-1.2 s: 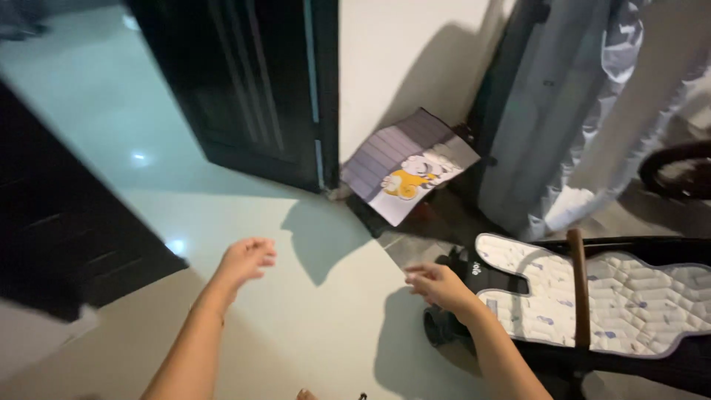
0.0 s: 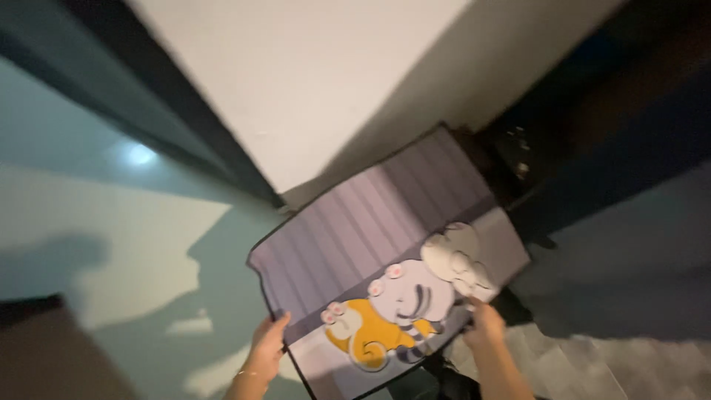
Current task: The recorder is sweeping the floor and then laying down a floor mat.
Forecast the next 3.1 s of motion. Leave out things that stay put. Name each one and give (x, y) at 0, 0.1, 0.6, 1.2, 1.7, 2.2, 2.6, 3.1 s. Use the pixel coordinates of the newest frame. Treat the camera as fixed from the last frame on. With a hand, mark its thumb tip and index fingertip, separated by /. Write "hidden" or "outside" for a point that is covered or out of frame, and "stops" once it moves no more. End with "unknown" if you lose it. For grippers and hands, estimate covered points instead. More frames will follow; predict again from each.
purple floor mat with cartoon cats: (389, 264) (385, 275) outside outside outside stops
left hand: (285, 317)/(286, 320) (280, 323)/(277, 320) outside outside outside outside outside outside
right hand: (471, 297)/(469, 298) (474, 301)/(477, 305) outside outside outside outside outside outside

